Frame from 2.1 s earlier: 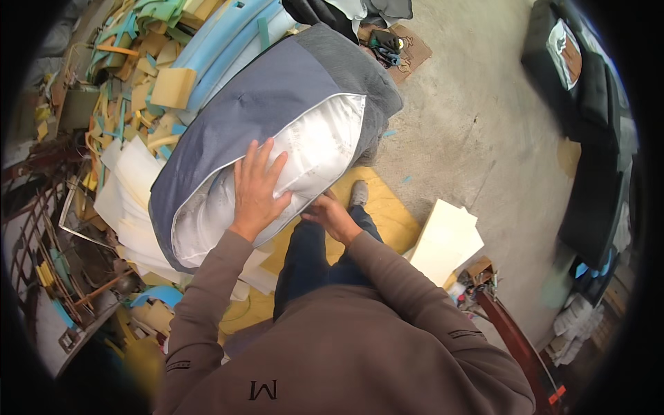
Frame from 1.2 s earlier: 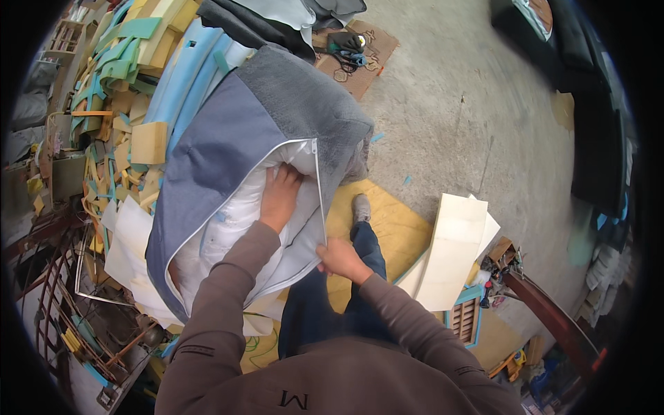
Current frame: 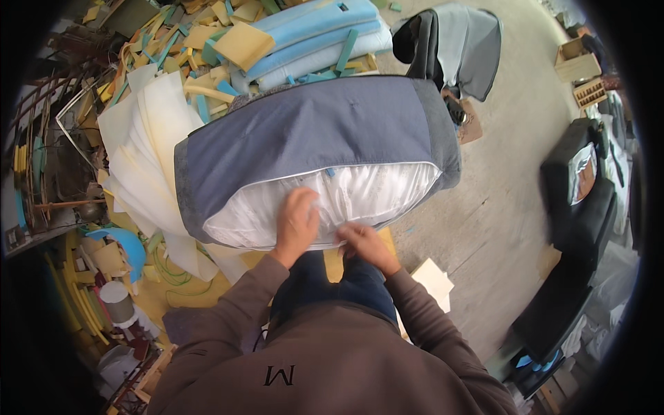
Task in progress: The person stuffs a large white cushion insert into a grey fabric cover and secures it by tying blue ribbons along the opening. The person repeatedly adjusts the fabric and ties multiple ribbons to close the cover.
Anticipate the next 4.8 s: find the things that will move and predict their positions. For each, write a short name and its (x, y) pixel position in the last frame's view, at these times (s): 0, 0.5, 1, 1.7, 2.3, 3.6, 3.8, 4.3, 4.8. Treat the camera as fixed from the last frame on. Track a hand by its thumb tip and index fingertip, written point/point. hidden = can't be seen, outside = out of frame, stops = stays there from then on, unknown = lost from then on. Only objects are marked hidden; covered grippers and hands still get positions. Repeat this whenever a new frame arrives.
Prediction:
grey fabric cushion cover: (316, 130) (307, 124) (302, 127) (300, 126) (302, 126) (279, 134) (285, 125) (297, 120) (294, 121)
white cushion insert: (324, 204) (312, 207) (269, 198) stops
blue ribbon: (330, 172) (336, 170) (326, 170) (330, 161) (337, 157) (277, 194) (260, 190) (265, 168) (270, 150)
left hand: (315, 210)/(317, 196) (320, 158)/(315, 145) (320, 173)/(315, 169) (325, 161)/(321, 158) (308, 161)/(307, 153) (242, 160)/(242, 144) (246, 145)/(245, 137) (243, 142)/(246, 135) (252, 140)/(251, 145)
right hand: (342, 228)/(338, 239) (348, 187)/(350, 181) (333, 163)/(330, 160) (337, 161)/(333, 159) (346, 159)/(336, 161) (284, 194)/(283, 192) (271, 190)/(272, 185) (284, 150)/(282, 148) (284, 163)/(288, 164)

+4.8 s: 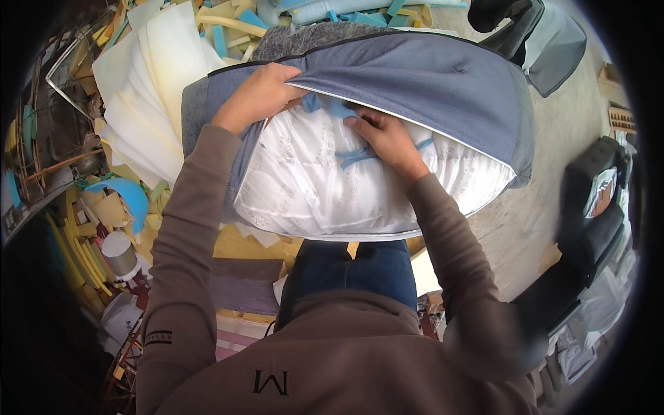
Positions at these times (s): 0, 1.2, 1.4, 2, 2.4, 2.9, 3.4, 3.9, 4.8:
grey fabric cushion cover: (373, 75) (346, 75) (345, 75) (347, 76) (346, 75) (346, 74) (343, 75) (346, 99) (346, 99)
blue ribbon: (330, 106) (311, 108) (313, 106) (317, 111) (318, 110) (317, 106) (319, 109) hidden hidden
blue ribbon: (363, 157) (363, 157) (363, 157) (363, 157) (363, 157) (363, 157) (363, 157) (346, 163) (348, 178)
left hand: (308, 89)/(302, 96) (309, 92)/(302, 94) (311, 95)/(302, 98) (313, 93)/(302, 98) (313, 92)/(303, 97) (312, 92)/(300, 98) (314, 94)/(303, 93) (299, 146)/(301, 114) (311, 191)/(314, 181)
right hand: (349, 126)/(350, 126) (316, 104)/(309, 111) (328, 103)/(320, 109) (327, 118)/(326, 112) (329, 118)/(328, 111) (322, 109)/(318, 111) (339, 144)/(349, 139) (350, 171)/(346, 162) (334, 194)/(333, 194)

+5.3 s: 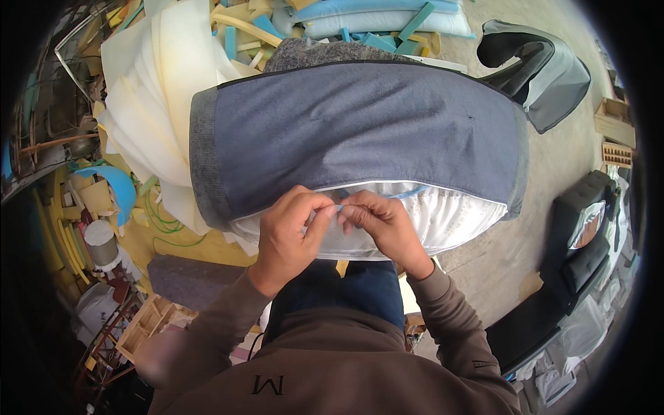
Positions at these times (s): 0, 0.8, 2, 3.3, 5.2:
grey fabric cushion cover: (358, 124) (369, 105) (373, 98) (347, 100) (358, 103)
blue ribbon: hidden (351, 140) (322, 125) (328, 127) (309, 168)
blue ribbon: (348, 204) (364, 197) stops
left hand: (330, 217)/(325, 201) (313, 129)/(312, 109) (304, 114)/(310, 110) (316, 112)/(310, 110) (319, 121)/(319, 112)
right hand: (347, 211)/(342, 211) (363, 149)/(361, 142) (346, 132)/(344, 121) (341, 134)/(340, 123) (292, 200)/(288, 205)

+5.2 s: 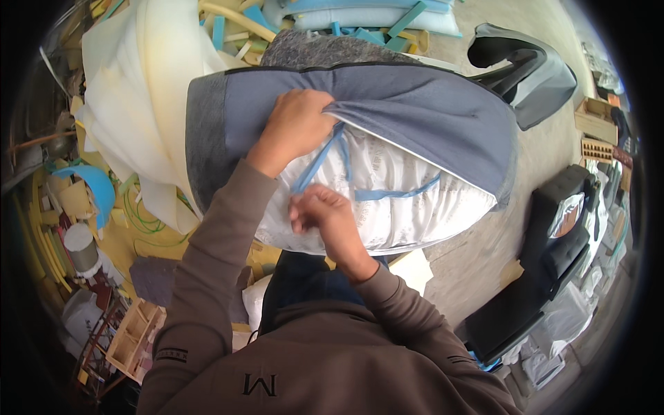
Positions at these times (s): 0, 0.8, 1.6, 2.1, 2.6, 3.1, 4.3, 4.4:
grey fabric cushion cover: (363, 99) (506, 182) stops
left hand: (330, 115)/(328, 106) (313, 114)/(314, 96) (492, 250)/(492, 245) (545, 373)/(542, 375) (540, 405)/(540, 401) (508, 356)/(506, 357) (487, 330)/(486, 329) (482, 336)/(481, 335)
right hand: (303, 196)/(298, 202) (402, 247)/(400, 239) (431, 333)/(429, 327) (432, 322)/(427, 318) (455, 306)/(449, 304) (450, 343)/(446, 340) (435, 343)/(434, 343) (425, 351)/(424, 352)

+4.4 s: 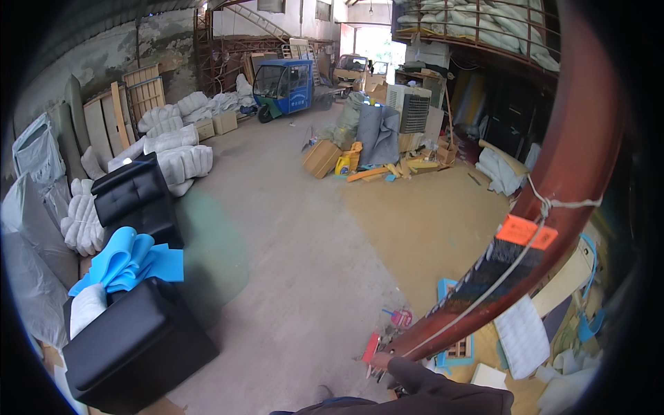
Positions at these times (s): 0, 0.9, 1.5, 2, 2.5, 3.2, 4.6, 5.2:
left hand: (250, 413)/(252, 414) (206, 285)/(208, 284) (229, 268)/(230, 269) (235, 249)/(234, 251) (273, 238)/(271, 241) (312, 299)/(309, 300) unknown
right hand: (375, 368)/(374, 365) (355, 340)/(354, 344) (322, 260)/(323, 264) (350, 253)/(349, 256) (326, 327)/(324, 329) outside unknown

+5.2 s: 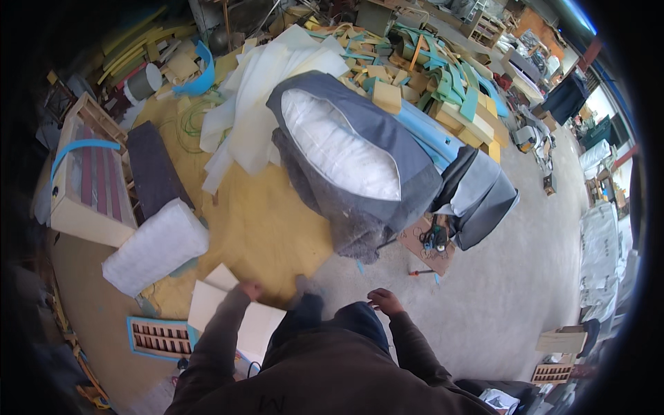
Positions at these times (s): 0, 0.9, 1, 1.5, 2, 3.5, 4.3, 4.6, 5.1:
grey fabric cushion cover: (368, 127) (368, 127) (368, 127) (364, 123) (366, 126) (352, 124) (357, 123) (365, 132) (354, 140)
blue ribbon: hidden (331, 119) (326, 113) (334, 105) (332, 110) (314, 118) (353, 116) (345, 118) (333, 121)
left hand: (260, 290)/(257, 292) (327, 110)/(325, 114) (326, 111)/(324, 117) (335, 98)/(330, 104) (329, 104)/(326, 109) (308, 118)/(302, 121) (323, 107)/(336, 97) (337, 104)/(341, 104) (326, 120)/(334, 113)
right hand: (370, 294)/(367, 296) (347, 115)/(340, 117) (352, 113)/(345, 115) (337, 130)/(344, 127) (347, 113)/(348, 115) (332, 142)/(330, 150) (342, 122)/(336, 121) (338, 126)/(330, 124) (329, 127)/(322, 126)

